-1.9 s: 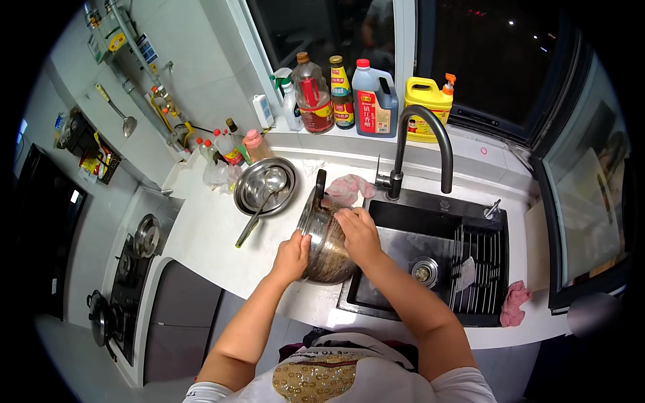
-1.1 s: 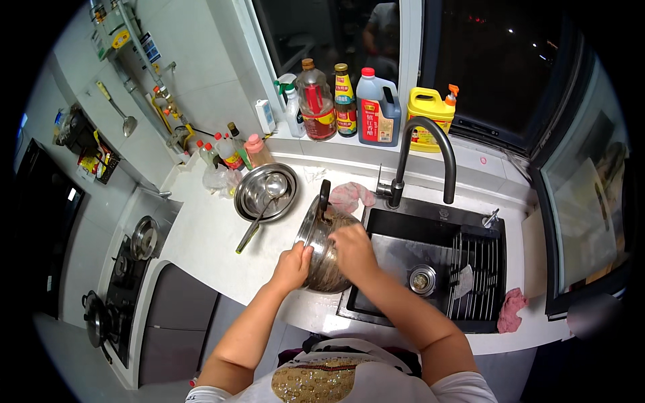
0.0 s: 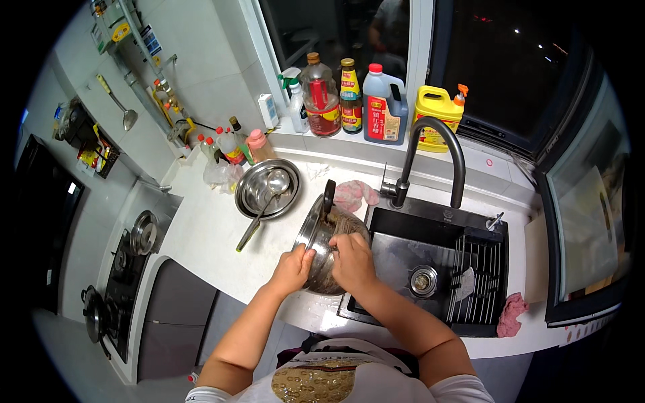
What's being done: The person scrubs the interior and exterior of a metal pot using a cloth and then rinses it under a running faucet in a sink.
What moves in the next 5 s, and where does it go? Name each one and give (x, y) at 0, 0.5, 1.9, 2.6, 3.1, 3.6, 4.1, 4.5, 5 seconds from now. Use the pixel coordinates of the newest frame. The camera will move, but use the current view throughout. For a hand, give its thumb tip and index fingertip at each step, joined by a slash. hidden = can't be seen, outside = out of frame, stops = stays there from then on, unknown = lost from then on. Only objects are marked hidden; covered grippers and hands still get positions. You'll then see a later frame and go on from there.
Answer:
steel wool scrubber: (334, 245) (341, 229) (338, 225) (348, 215) (336, 219) (341, 210) (331, 223) (340, 213) (339, 222)
left hand: (313, 250)/(305, 257) (314, 252)/(307, 256) (315, 256)/(306, 262) (317, 236)/(310, 244) (312, 239)/(304, 251) (314, 244)/(305, 254) (311, 243)/(300, 254) (317, 244)/(307, 253) (317, 246)/(306, 256)
right hand: (337, 251)/(334, 243) (342, 231)/(343, 220) (344, 233)/(343, 219) (347, 218)/(354, 210) (328, 220)/(339, 208) (333, 215)/(343, 204) (325, 225)/(334, 213) (333, 215)/(343, 203) (329, 224)/(342, 211)

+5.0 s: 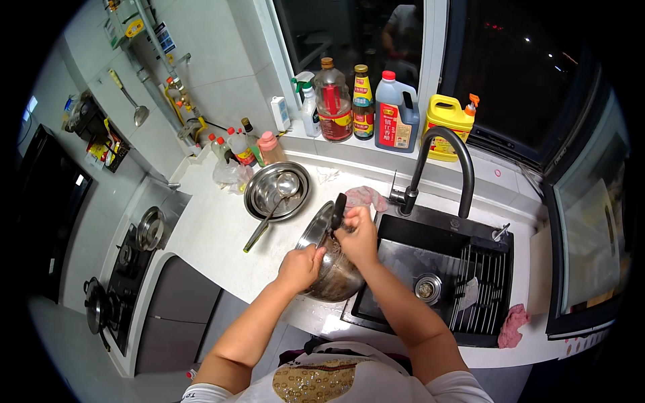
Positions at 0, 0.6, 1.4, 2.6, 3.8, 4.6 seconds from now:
steel wool scrubber: (347, 227) (351, 221) (338, 250) (343, 232) (345, 234) (340, 229)
left hand: (324, 250)/(313, 260) (326, 251)/(315, 259) (325, 252)/(319, 258) (313, 242)/(307, 252) stops
right hand: (337, 229)/(350, 217) (343, 219)/(354, 209) (333, 246)/(337, 240) (331, 232)/(346, 219) (337, 235)/(341, 226) (331, 231)/(336, 222)

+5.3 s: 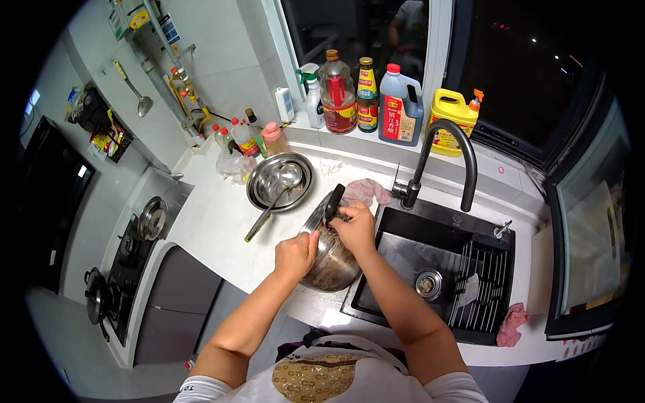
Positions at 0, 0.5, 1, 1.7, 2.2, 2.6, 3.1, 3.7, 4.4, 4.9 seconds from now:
steel pot with black handles: (330, 247) (327, 248) (327, 248) (328, 256) (324, 266) (327, 265) (334, 269) stops
steel wool scrubber: (342, 217) (338, 222) (344, 209) (367, 252) (361, 261) (347, 247) (353, 245) (356, 245) stops
left hand: (317, 234)/(306, 247) (316, 238)/(305, 251) (317, 239)/(306, 251) (361, 267)/(353, 261) (322, 236)/(323, 215) (336, 234)/(330, 226) (342, 230)/(333, 225) (346, 228)/(338, 223) stops
right hand: (332, 219)/(339, 210) (328, 222)/(335, 214) (330, 214)/(338, 206) (357, 249)/(363, 242) (351, 262)/(358, 251) (349, 259)/(345, 246) (360, 254)/(356, 240) (366, 254)/(362, 238) (370, 253)/(365, 237) (361, 251)/(358, 238)

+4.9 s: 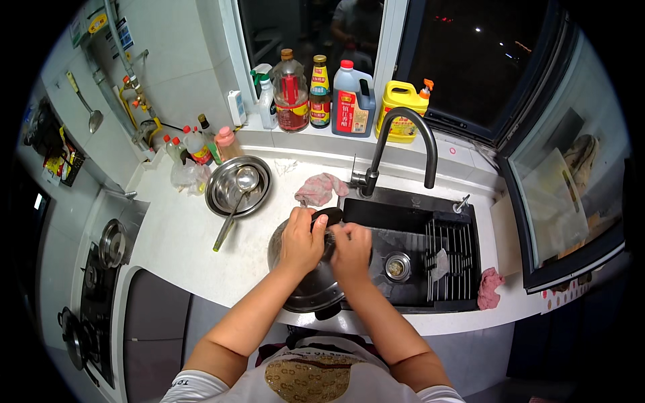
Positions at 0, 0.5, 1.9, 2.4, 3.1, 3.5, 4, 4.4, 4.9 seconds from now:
steel wool scrubber: (333, 235) (331, 233) (332, 232) (335, 230) (331, 234) (328, 235) (323, 237) (336, 229) (345, 241)
left hand: (322, 217)/(313, 215) (315, 220)/(307, 218) (321, 219)/(311, 215) (323, 219)/(313, 215) (323, 221)/(314, 216) (321, 220)/(313, 216) (316, 222)/(313, 216) (313, 223)/(306, 216) (308, 228)/(305, 199)
right hand: (335, 241)/(331, 228) (340, 238)/(333, 228) (345, 234)/(340, 224) (347, 238)/(340, 224) (342, 239)/(333, 228) (327, 245)/(320, 234) (328, 247)/(321, 233) (350, 238)/(345, 229) (344, 245)/(342, 236)

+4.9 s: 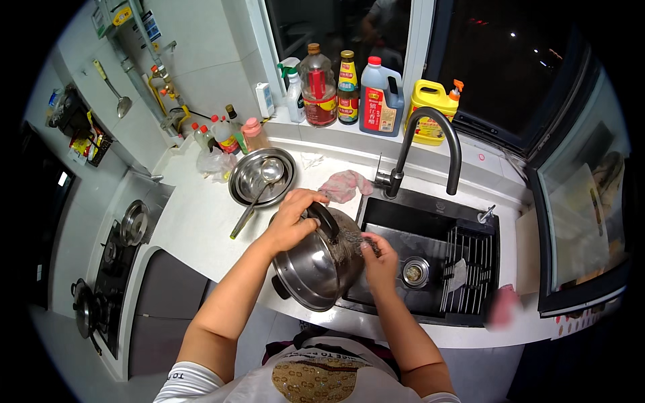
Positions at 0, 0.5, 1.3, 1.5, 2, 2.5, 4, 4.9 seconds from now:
steel pot with black handles: (317, 257) (315, 243) (309, 247) (310, 246) (310, 243) stops
steel wool scrubber: (361, 241) (331, 239) (318, 223) (327, 215) (328, 207) (330, 221) (321, 220) (335, 231)
left hand: (323, 224)/(322, 195) (307, 251)/(304, 252) (299, 242)/(288, 254) (299, 243)/(288, 256) (302, 243)/(289, 255) (308, 236)/(295, 248) (301, 239)/(287, 248) (298, 239)/(291, 240)
right hand: (359, 245)/(358, 236) (335, 243)/(331, 231) (311, 228)/(314, 219) (313, 222)/(319, 214) (317, 211)/(323, 207) (320, 226)/(319, 218) (309, 219)/(317, 217) (327, 228)/(333, 227)

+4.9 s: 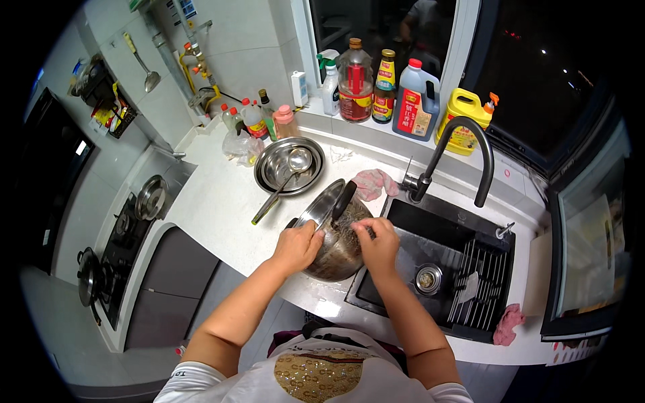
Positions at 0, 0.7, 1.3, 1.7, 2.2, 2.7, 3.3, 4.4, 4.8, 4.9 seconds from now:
steel wool scrubber: (361, 229) (344, 233) hidden hidden hidden hidden hidden (347, 227) (361, 243) (357, 242)
left hand: (322, 233)/(315, 233) (330, 240)/(327, 228) (328, 243)/(327, 232) (329, 244)/(327, 233) (330, 244)/(327, 234) (328, 244)/(326, 235) (326, 244)/(325, 236) (323, 235)/(324, 226) stops
right hand: (353, 225)/(360, 225) (338, 239)/(338, 227) (337, 250)/(338, 232) (340, 251)/(340, 231) (339, 255)/(339, 237) (342, 256)/(342, 237) (342, 254)/(341, 235) (347, 234)/(352, 221) (354, 253)/(362, 227) (354, 254)/(359, 230)

